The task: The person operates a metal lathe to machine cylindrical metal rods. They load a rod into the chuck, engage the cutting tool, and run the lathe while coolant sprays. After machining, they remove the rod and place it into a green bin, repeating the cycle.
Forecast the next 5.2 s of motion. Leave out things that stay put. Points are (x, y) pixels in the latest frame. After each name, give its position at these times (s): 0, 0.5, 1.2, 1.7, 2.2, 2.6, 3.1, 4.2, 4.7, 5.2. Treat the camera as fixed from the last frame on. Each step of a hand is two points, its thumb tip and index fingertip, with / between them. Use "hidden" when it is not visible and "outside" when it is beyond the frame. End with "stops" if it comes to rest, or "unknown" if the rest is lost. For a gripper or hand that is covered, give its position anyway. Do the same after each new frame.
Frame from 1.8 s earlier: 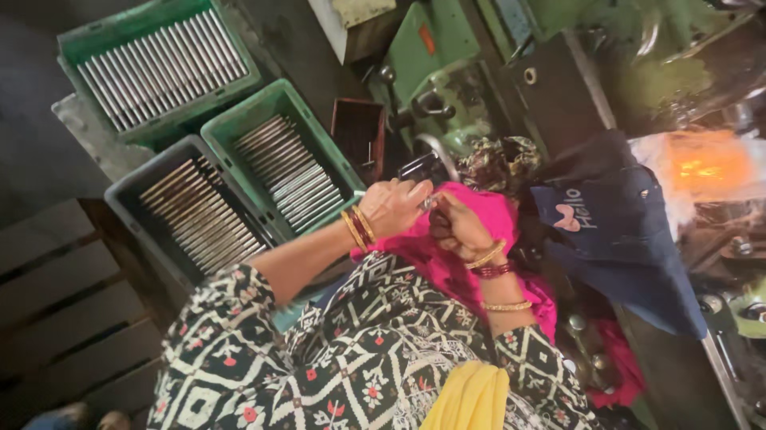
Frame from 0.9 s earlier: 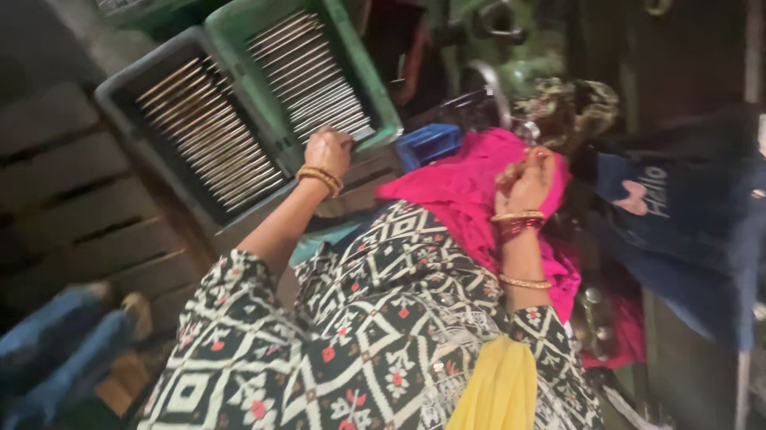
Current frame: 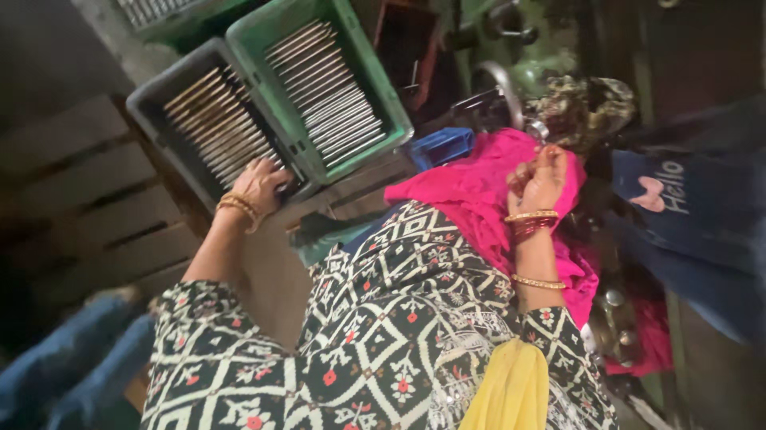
steel rod: (254, 182) (239, 117) (619, 253) (620, 365) (640, 356) (694, 399) outside outside outside outside
ring-shaped lathe dog with screw handle: (539, 131) (550, 141) (633, 232) (674, 344) (603, 355) (629, 385) outside outside outside outside
left hand: (272, 189)/(289, 177) (251, 102)/(233, 72) (610, 253)/(647, 228) (666, 343)/(687, 329) (634, 385)/(631, 376) outside/(685, 418) outside outside outside outside
right hand: (548, 148)/(546, 151) (555, 155)/(550, 159) (624, 251)/(612, 254) (679, 362)/(661, 351) (585, 334)/(562, 348) (608, 367)/(605, 370) outside outside outside outside

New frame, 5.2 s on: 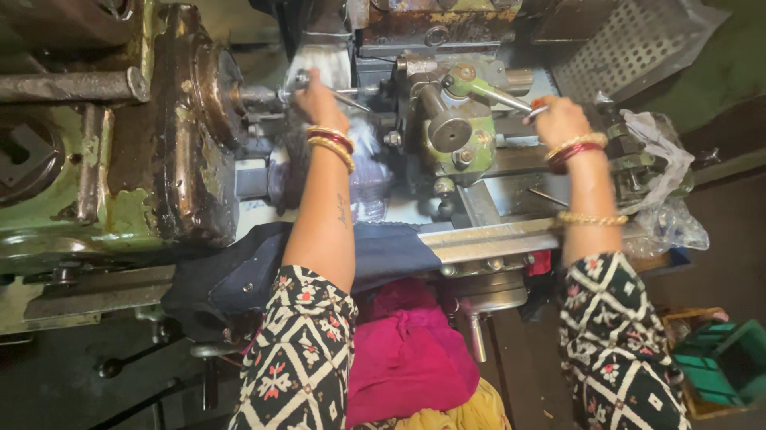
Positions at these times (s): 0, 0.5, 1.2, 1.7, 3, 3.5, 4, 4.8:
steel rod: (335, 91) (324, 107) (320, 116) (340, 119) outside outside outside hidden
steel rod: (337, 97) (321, 120) (321, 97) (331, 104) hidden hidden hidden hidden
ring-shaped lathe dog with screw handle: (302, 80) (288, 97) (278, 98) (286, 104) hidden hidden hidden hidden
ring-shaped lathe dog with screw handle: (284, 96) hidden hidden hidden outside outside (193, 376) (178, 395)
tailstock lever with black knob: (497, 96) (502, 92) (496, 101) (508, 111) hidden hidden hidden hidden
left hand: (308, 63)/(317, 75) (292, 75)/(290, 87) (276, 74)/(294, 74) (372, 122)/(344, 116) outside outside outside outside
right hand: (541, 110)/(533, 107) (544, 99)/(547, 99) (540, 125)/(535, 101) (552, 257)/(554, 250) outside outside (184, 406)/(189, 407) (166, 428)/(172, 428)

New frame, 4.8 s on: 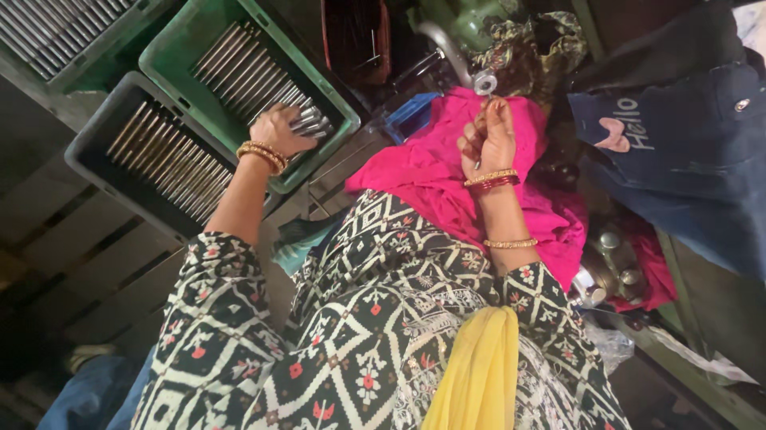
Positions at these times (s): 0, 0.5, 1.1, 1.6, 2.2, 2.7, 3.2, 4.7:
ring-shaped lathe dog with screw handle: (485, 84) (482, 87) (481, 78) (484, 72) (485, 75) (481, 78) (480, 75) (477, 118)
bunch of steel rods: (302, 119) (299, 123) (299, 120) (307, 125) (300, 123) (266, 96) (238, 64) (244, 110)
left hand: (314, 145)/(299, 120) (312, 149)/(295, 124) (316, 147)/(294, 116) (320, 145)/(306, 126) (318, 146)/(297, 123) (286, 101)/(257, 72) (292, 82)/(224, 28) (393, 159)/(400, 143)
right hand: (496, 104)/(491, 107) (492, 107)/(490, 111) (492, 96)/(489, 101) (499, 90)/(493, 96) (502, 92)/(496, 100) (499, 93)/(492, 102) (497, 90)/(492, 100) (492, 142)/(488, 146)

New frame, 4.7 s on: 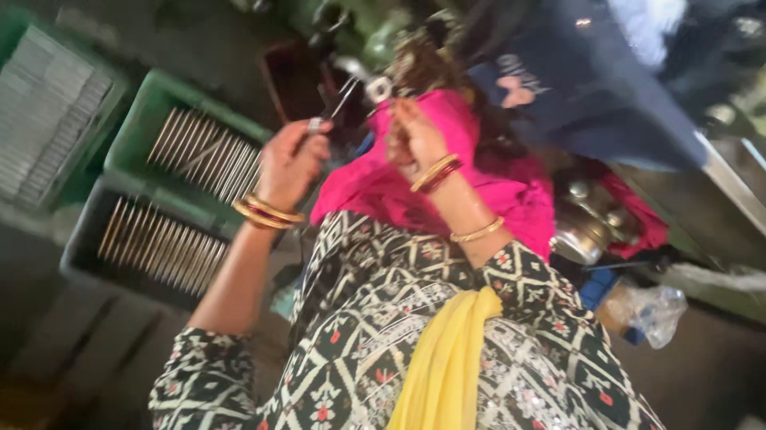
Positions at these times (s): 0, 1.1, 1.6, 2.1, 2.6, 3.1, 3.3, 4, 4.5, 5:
steel rod: (305, 137) (387, 150) (485, 179) (577, 181) (588, 186) outside outside outside outside outside
ring-shaped lathe dog with screw handle: (379, 90) (491, 111) (518, 133) (585, 166) (538, 220) outside outside hidden hidden outside
left hand: (316, 145)/(319, 130) (383, 102)/(392, 81) (477, 142)/(482, 110) (544, 165)/(559, 155) (563, 217)/(552, 204) outside outside outside outside outside
right hand: (400, 106)/(400, 111) (482, 124)/(475, 133) (506, 141)/(499, 143) (543, 160)/(529, 169) (493, 211)/(489, 231) outside outside outside outside outside

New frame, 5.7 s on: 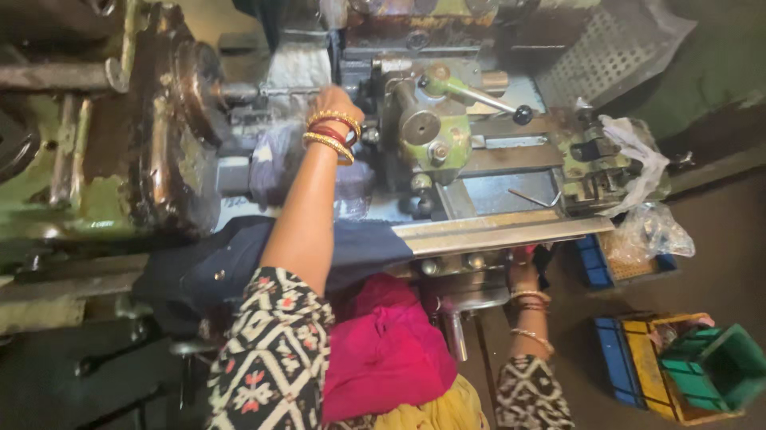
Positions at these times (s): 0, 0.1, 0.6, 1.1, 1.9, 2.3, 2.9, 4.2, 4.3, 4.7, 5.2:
steel rod: (335, 117) (309, 116) (73, 424) outside (205, 401) outside outside hidden hidden hidden hidden
steel rod: hidden hidden hidden hidden hidden hidden hidden outside outside outside (204, 416)
ring-shaped lathe dog with screw handle: (351, 136) (317, 169) (79, 404) (135, 414) (199, 310) (227, 299) (220, 304) (230, 293) (227, 297) (217, 318) (294, 310)
left hand: (353, 111)/(339, 101) (342, 112)/(313, 88) (68, 409)/(34, 423) outside outside outside outside outside outside outside (194, 381)/(203, 355)
right hand: (518, 250)/(515, 245) (537, 252)/(534, 244) (364, 336)/(360, 330) outside (169, 357)/(177, 359) (201, 333)/(209, 337) (189, 338)/(197, 341) (210, 325)/(216, 327) (210, 325)/(218, 328) (212, 344)/(214, 344) (307, 349)/(302, 361)

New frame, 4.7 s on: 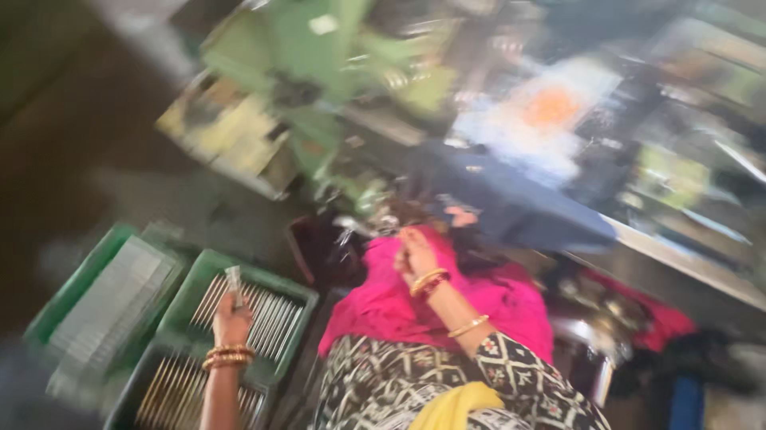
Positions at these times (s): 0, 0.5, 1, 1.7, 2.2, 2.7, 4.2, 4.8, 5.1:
steel rod: (235, 294) (414, 266) (465, 310) (467, 308) (433, 303) (572, 70) (567, 98) stops
ring-shaped lathe dog with screw handle: (390, 225) (476, 258) (487, 278) (478, 293) (453, 339) hidden (557, 73) stops
tailstock lever with black knob: (740, 161) (740, 161) (740, 161) (740, 161) (740, 161) (740, 161) (724, 152) stops
left hand: (247, 302)/(240, 285) (428, 237)/(436, 226) (487, 291)/(494, 265) (486, 304)/(485, 282) (478, 335)/(465, 328) (597, 40)/(583, 79) (571, 67)/(562, 80) (576, 65)/(569, 76) (579, 65)/(572, 81)
right hand: (403, 233)/(403, 235) (491, 274)/(481, 281) (499, 289)/(492, 293) (485, 294)/(479, 301) (445, 327)/(448, 351) (722, 202)/(732, 204) (758, 179)/(757, 182) (760, 176)/(761, 184) (753, 188)/(757, 183)

